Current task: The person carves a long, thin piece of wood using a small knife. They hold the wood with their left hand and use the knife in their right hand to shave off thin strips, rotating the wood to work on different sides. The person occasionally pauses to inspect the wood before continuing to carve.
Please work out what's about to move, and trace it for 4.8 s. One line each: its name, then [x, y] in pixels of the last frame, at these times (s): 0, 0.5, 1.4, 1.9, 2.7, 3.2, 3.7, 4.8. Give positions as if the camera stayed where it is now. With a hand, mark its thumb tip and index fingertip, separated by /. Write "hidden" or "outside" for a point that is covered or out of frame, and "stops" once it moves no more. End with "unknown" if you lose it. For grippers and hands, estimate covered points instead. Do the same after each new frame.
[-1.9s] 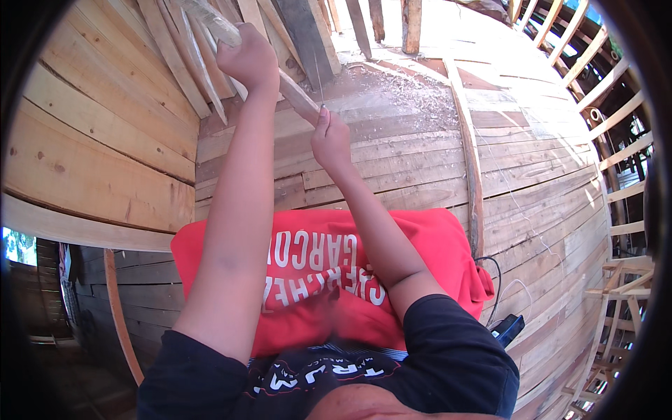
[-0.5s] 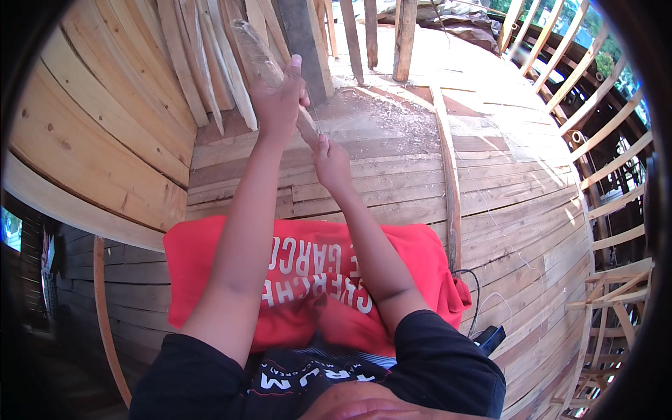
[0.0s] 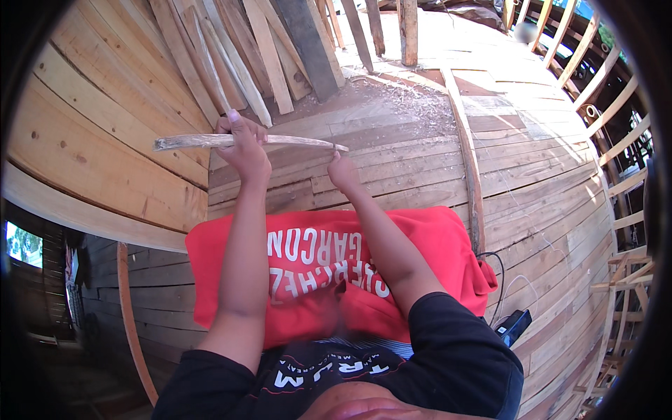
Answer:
long thin pale wooden stick: [262, 140] [239, 161] [224, 162] [226, 159] [257, 160] [241, 161] [238, 152] [241, 154]
small carving knife: [335, 148] [288, 162] [293, 151] [308, 154] [322, 138] [344, 161] [319, 149] [314, 151]
left hand: [227, 114]/[234, 136] [211, 139]/[215, 158] [197, 148]/[203, 166] [202, 143]/[207, 161] [233, 149]/[238, 162] [229, 140]/[233, 158] [211, 138]/[217, 154] [206, 146]/[213, 161]
right hand: [324, 150]/[325, 163] [302, 161]/[309, 178] [298, 161]/[307, 173] [312, 161]/[320, 171] [324, 143]/[338, 155] [345, 164]/[354, 183] [321, 153]/[327, 170] [320, 153]/[328, 169]

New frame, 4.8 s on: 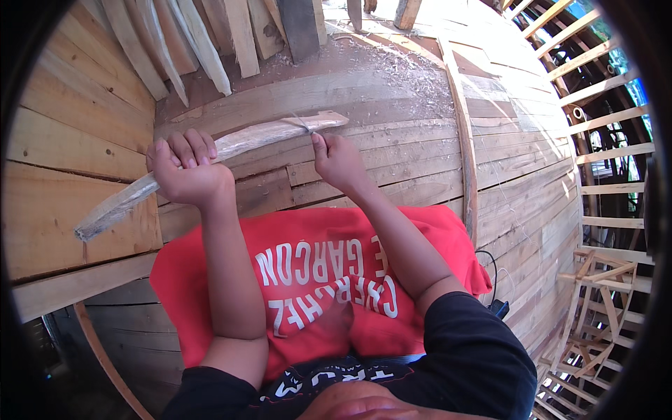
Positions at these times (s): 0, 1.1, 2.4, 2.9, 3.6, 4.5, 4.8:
long thin pale wooden stick: [216, 150] [212, 151] [215, 149] [211, 152] [176, 168] [128, 196] [134, 193]
small carving knife: [309, 129] [304, 124] [336, 123] [312, 124] [357, 125] [241, 162] [241, 162]
left hand: [159, 141]/[172, 165] [153, 148]/[169, 172] [155, 143]/[173, 168] [151, 146]/[167, 172] [118, 162]/[133, 188] [82, 190]/[96, 219] [86, 187]/[100, 218]
right hand: [318, 134]/[325, 152] [318, 128]/[323, 145] [331, 128]/[336, 143] [325, 139]/[332, 145] [361, 148]/[370, 136] [356, 149]/[357, 119] [341, 178]/[326, 160]

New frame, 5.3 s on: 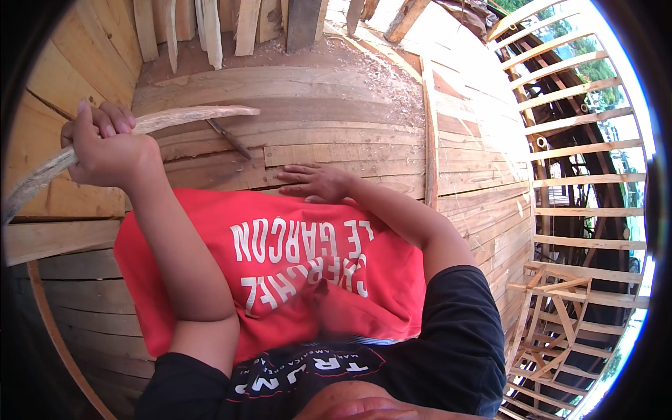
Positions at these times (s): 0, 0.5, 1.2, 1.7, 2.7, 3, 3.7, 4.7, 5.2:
long thin pale wooden stick: [139, 125] [140, 122] [149, 116] [143, 118] [127, 110] [112, 113] [160, 102] [204, 79] [166, 106]
small carving knife: [225, 134] [225, 134] [225, 134] [225, 134] [225, 134] [225, 134] [350, 152] [348, 142] [373, 135]
left hand: [86, 100]/[91, 143] [88, 96]/[91, 139] [97, 84]/[99, 134] [90, 88]/[94, 134] [84, 82]/[89, 127] [87, 76]/[90, 114] [142, 54]/[144, 85] [189, 34]/[194, 52] [124, 71]/[125, 98]
right hand: [306, 195]/[287, 176] [363, 200]/[346, 181] [331, 121]/[339, 100] [346, 121]/[360, 104] [313, 97]/[327, 85] [249, 138]/[262, 131] [351, 153]/[344, 147] [347, 141]/[336, 154] [373, 136]/[353, 141]

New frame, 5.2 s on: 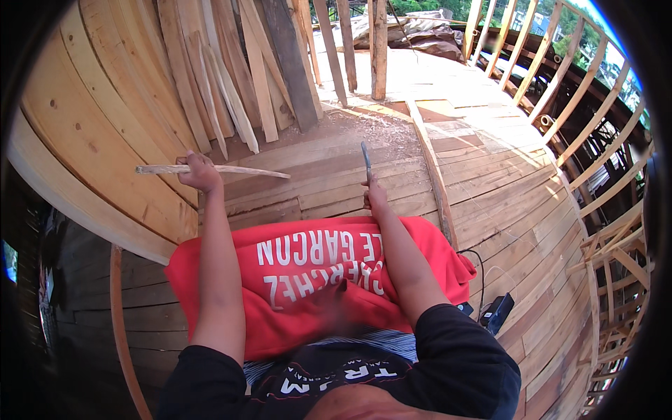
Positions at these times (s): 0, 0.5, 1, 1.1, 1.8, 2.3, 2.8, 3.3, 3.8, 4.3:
long thin pale wooden stick: [218, 169] [214, 164] [226, 160] [232, 169] [240, 166] [236, 164] [236, 166] [234, 164] [239, 155] [248, 153]
small carving knife: [369, 170] [362, 159] [330, 157] [332, 174] [325, 182] [312, 175] stops
left hand: [190, 149]/[193, 164] [219, 145]/[214, 157] [240, 146]/[234, 160] [246, 151]/[242, 163] [256, 153]/[253, 161] [246, 154]/[240, 159] [245, 154]/[240, 159] [244, 152]/[240, 156] [238, 145]/[240, 152] [256, 142]/[253, 158]
right hand: [374, 174]/[363, 184] [369, 165]/[356, 173] [335, 174]/[336, 177] [331, 180]/[333, 182] [322, 188]/[326, 204] [313, 182]/[317, 199] [310, 181]/[317, 200] [311, 185]/[319, 198] [315, 187]/[319, 197] [311, 185]/[317, 193]

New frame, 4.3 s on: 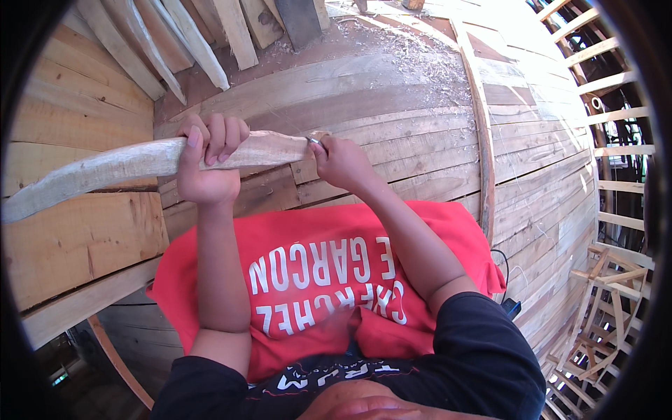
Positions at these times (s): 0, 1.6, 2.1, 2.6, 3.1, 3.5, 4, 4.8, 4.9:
long thin pale wooden stick: [187, 153] [200, 180] [203, 168] [209, 178] [208, 178] [215, 179] [220, 176] stops
small carving knife: [312, 140] [311, 123] [293, 130] [304, 121] [313, 118] [320, 120] [323, 123] [328, 122] [316, 125]
left hand: [195, 131]/[200, 155] [110, 197]/[148, 227] [141, 167]/[165, 199] [152, 177]/[174, 207] [155, 179]/[175, 207] [161, 183]/[181, 208] stops
right hand: [313, 146]/[323, 154] [322, 133]/[329, 151] [307, 138]/[318, 148] [318, 127]/[326, 141] [322, 126]/[331, 139] [326, 128]/[333, 140] [328, 127]/[334, 140] stops

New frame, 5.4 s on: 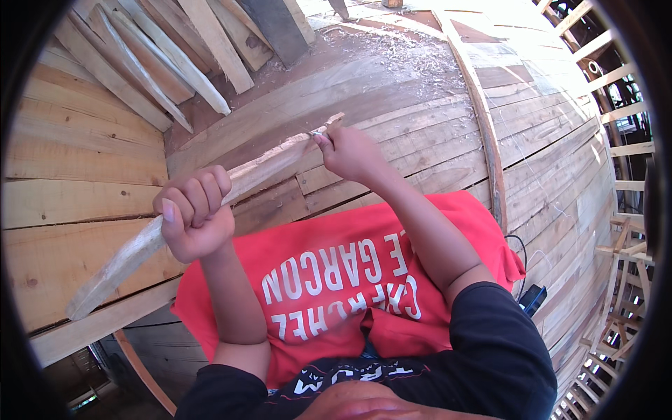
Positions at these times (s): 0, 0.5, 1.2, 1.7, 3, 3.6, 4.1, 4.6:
small carving knife: [313, 132] [316, 131] [324, 129] [327, 128] [354, 114] [337, 129] stops
right hand: [320, 136]/[335, 150] [323, 135]/[335, 148] [324, 135]/[335, 144] [331, 139]/[341, 147] [356, 122]/[362, 126] [339, 139]/[347, 144] [332, 133]/[342, 150] [330, 130]/[340, 149]

